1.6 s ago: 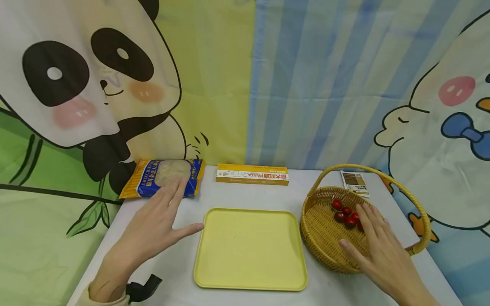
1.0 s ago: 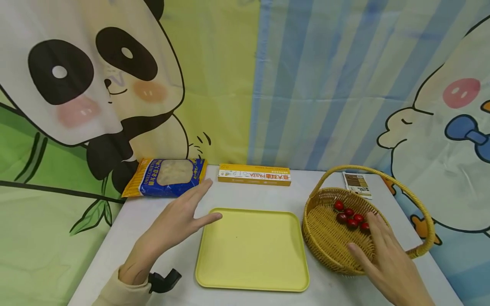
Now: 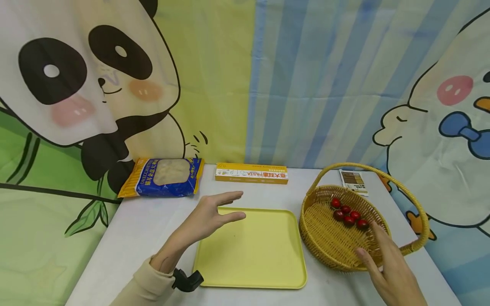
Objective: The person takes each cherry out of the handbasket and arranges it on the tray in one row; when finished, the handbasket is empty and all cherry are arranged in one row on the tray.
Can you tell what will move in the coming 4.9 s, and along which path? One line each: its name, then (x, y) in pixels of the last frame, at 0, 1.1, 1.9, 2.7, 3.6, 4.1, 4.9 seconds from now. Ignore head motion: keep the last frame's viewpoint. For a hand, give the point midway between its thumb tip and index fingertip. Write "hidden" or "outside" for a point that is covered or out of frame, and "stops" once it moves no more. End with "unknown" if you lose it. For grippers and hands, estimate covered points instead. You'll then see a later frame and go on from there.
left hand: (243, 205) (277, 207) (291, 204) (302, 203) (323, 210) (333, 212) (341, 210)
right hand: (365, 234) (385, 251) (406, 266) (402, 251) (399, 250) stops

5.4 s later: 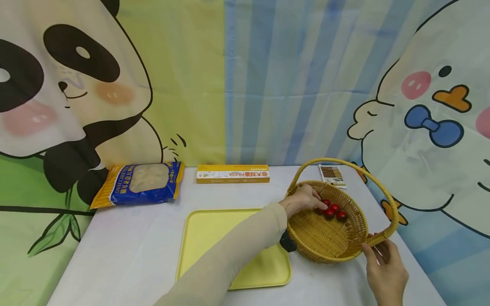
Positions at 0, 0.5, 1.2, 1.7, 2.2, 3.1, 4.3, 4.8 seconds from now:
red cherry: (326, 202) (326, 202) (326, 202) (328, 201) (328, 200) hidden (288, 204) (251, 212)
left hand: (323, 206) (324, 208) (324, 208) (321, 211) (322, 210) (323, 205) (287, 206) (250, 215)

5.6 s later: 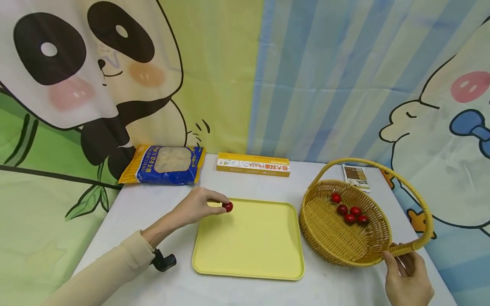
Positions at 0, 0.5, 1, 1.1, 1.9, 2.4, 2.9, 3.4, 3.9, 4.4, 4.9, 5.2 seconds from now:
red cherry: (228, 206) (218, 209) (217, 211) (216, 211) hidden hidden (215, 211) stops
left hand: (226, 209) (216, 212) (215, 214) (215, 214) (242, 203) (302, 195) (331, 196) (344, 199) (345, 198) (345, 200) (348, 210) (347, 212)

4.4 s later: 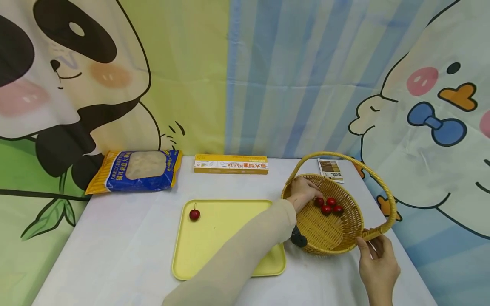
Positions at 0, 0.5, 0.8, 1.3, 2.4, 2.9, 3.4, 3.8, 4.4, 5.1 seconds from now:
red cherry: (319, 201) (319, 203) hidden hidden (312, 194) (293, 193) (267, 190) (248, 191) (224, 203) (212, 209)
left hand: (321, 193) (324, 202) (324, 204) (327, 201) (313, 194) (295, 192) (267, 188) (248, 190) (224, 202) (211, 209)

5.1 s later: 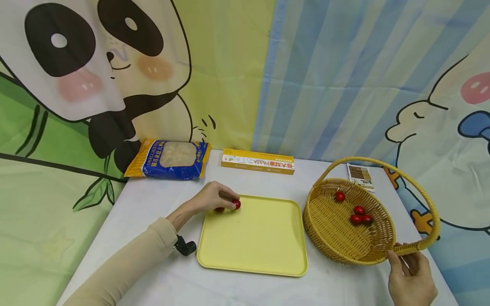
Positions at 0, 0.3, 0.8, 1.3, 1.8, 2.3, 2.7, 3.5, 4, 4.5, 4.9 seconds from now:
left hand: (236, 204) (235, 205) (235, 207) (235, 206) (246, 200) (285, 199) (314, 199) (357, 203) (365, 204) (362, 206) (363, 209)

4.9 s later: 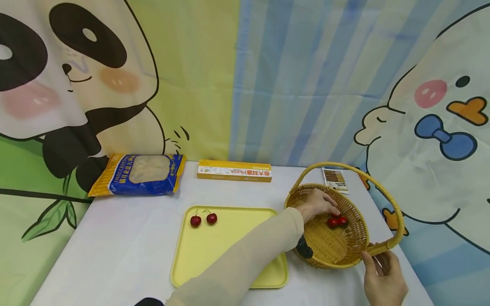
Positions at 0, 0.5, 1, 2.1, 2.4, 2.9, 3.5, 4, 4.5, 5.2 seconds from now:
red cherry: (333, 223) (333, 223) (333, 222) (336, 220) (337, 219) (323, 212) (302, 213) (260, 210) (232, 215) (224, 219)
left hand: (338, 211) (341, 211) (339, 220) (341, 219) (341, 216) (326, 210) (303, 212) (261, 210) (232, 214) (225, 218)

